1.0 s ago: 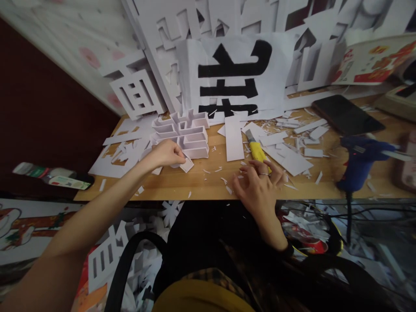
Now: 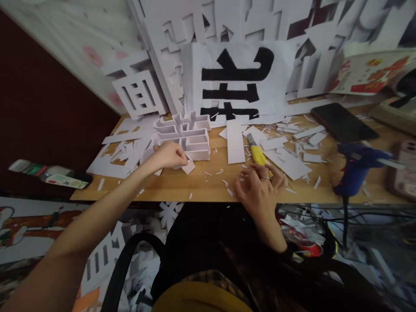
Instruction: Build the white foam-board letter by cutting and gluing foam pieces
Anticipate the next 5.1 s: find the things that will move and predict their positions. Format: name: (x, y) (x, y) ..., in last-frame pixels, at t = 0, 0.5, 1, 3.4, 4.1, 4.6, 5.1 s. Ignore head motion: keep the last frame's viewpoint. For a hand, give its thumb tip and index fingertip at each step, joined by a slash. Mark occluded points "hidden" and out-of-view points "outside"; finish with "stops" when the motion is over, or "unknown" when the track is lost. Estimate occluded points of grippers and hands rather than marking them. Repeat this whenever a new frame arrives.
hollow white foam-board letter: (183, 139) (175, 140) (172, 141) (176, 140) (176, 141) (178, 140) (179, 138)
left hand: (186, 163)/(184, 164) (182, 151)/(179, 153) (182, 154)/(182, 146) unknown
right hand: (239, 177)/(242, 175) (226, 178)/(235, 171) (183, 168)/(194, 156) (184, 168)/(192, 157) (185, 169)/(192, 154) (187, 169)/(194, 151) (188, 170)/(195, 152)

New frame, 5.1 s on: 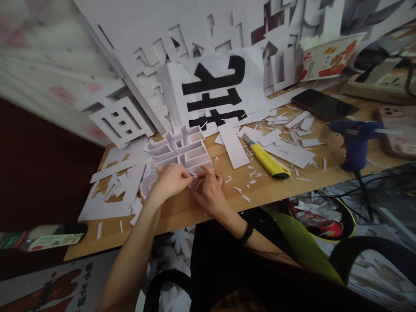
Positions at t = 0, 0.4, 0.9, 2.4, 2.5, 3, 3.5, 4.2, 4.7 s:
left hand: (194, 176)/(187, 188) (195, 176)/(185, 187) (195, 176)/(191, 183) (186, 168)/(189, 163) (186, 169)/(189, 162) (194, 176)/(193, 162) (190, 173)/(189, 166) (193, 178)/(191, 188) (192, 179)/(191, 187)

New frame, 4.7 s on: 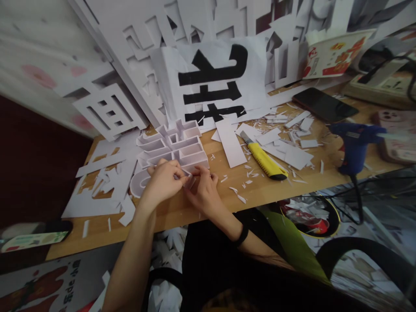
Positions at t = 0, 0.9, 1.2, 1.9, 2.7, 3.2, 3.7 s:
hollow white foam-board letter: (171, 154) (165, 155) (164, 155) (163, 156) (150, 158) (150, 166) (165, 156)
left hand: (186, 177)/(185, 186) (188, 173)/(184, 185) (186, 174)/(184, 184) (179, 167)/(179, 173) (158, 179)/(161, 173) (157, 190)/(133, 181) (139, 177)/(135, 170)
right hand: (190, 185)/(193, 168) (189, 186)/(193, 166) (189, 186)/(194, 166) (187, 186)/(193, 167) (192, 185)/(196, 166) (191, 192)/(196, 172) (236, 190)/(246, 178)

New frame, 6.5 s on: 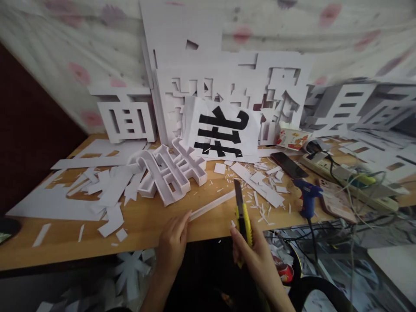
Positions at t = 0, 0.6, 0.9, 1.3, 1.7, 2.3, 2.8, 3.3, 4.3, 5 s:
yellow utility knife: (243, 222) (202, 233) (201, 232) (199, 230) (197, 225) (195, 224) (196, 230) (203, 205) (221, 251) (233, 233)
long white foam-board strip: (212, 205) (204, 199) (202, 199) (203, 198) (203, 197) (204, 197) (229, 193) stops
small white foam-board rectangle: hidden hidden hidden hidden hidden hidden (173, 204) (173, 220) (199, 228) (210, 226)
left hand: (186, 221)/(192, 212) (178, 216)/(180, 213) (177, 215)/(178, 211) (177, 215)/(179, 212) (177, 214)/(179, 212) (177, 215)/(179, 213) (168, 208)/(163, 204) (170, 225)/(165, 221) (199, 220)/(192, 241) (200, 217)/(204, 243)
right hand: (232, 228)/(234, 220) (202, 249)/(195, 224) (202, 248)/(195, 222) (203, 245)/(195, 221) (211, 251)/(195, 226) (209, 249)/(196, 224) (206, 246)/(197, 223) (204, 216)/(209, 212) (212, 257)/(225, 254) (224, 237)/(235, 235)

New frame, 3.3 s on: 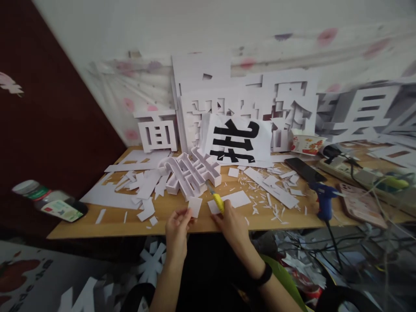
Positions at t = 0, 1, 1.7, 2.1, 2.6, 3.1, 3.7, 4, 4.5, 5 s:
yellow utility knife: (218, 202) (234, 235) (245, 221) (245, 209) (244, 232) (265, 209) (256, 207) (249, 229) (248, 217) (258, 214)
small white foam-board rectangle: (194, 207) (215, 213) (224, 210) (224, 212) (224, 212) (230, 219) (242, 231) (234, 217) (231, 220) (227, 209)
left hand: (193, 208)/(188, 209) (214, 204)/(209, 225) (216, 200)/(219, 225) (219, 203)/(222, 231) (214, 202)/(222, 227) (224, 207)/(229, 233) (230, 210)/(233, 239) (227, 203)/(228, 229) (227, 213)/(231, 235) (222, 200)/(226, 226)
right hand: (219, 212)/(224, 209) (226, 236)/(238, 240) (235, 221)/(247, 226) (241, 208)/(248, 217) (235, 235)/(244, 238) (256, 213)/(257, 223) (251, 211)/(254, 225) (247, 232)/(249, 238) (245, 211)/(249, 224) (260, 218)/(250, 230)

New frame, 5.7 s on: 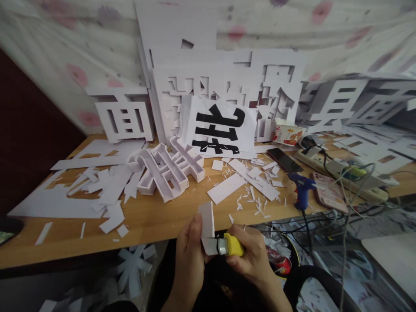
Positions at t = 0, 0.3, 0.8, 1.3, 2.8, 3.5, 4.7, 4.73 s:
yellow utility knife: (231, 245) (232, 244) (252, 227) (243, 228) (231, 248) (234, 239) (248, 225) (244, 230)
small white foam-board rectangle: (207, 224) (208, 225) (211, 235) (218, 239) (211, 224) (213, 222) (221, 231) (219, 229)
left hand: (201, 211)/(201, 236) (206, 211)/(202, 239) (205, 220)/(205, 258) (207, 224)/(213, 253) (209, 214)/(208, 238) (209, 217)/(207, 246) (212, 222)/(216, 257) (211, 221)/(216, 253)
right hand: (228, 262)/(230, 249) (229, 260)/(230, 248) (249, 236)/(248, 239) (242, 235)/(244, 240) (221, 255)/(234, 253) (224, 243)/(237, 248) (239, 227)/(248, 237) (238, 233)/(247, 239)

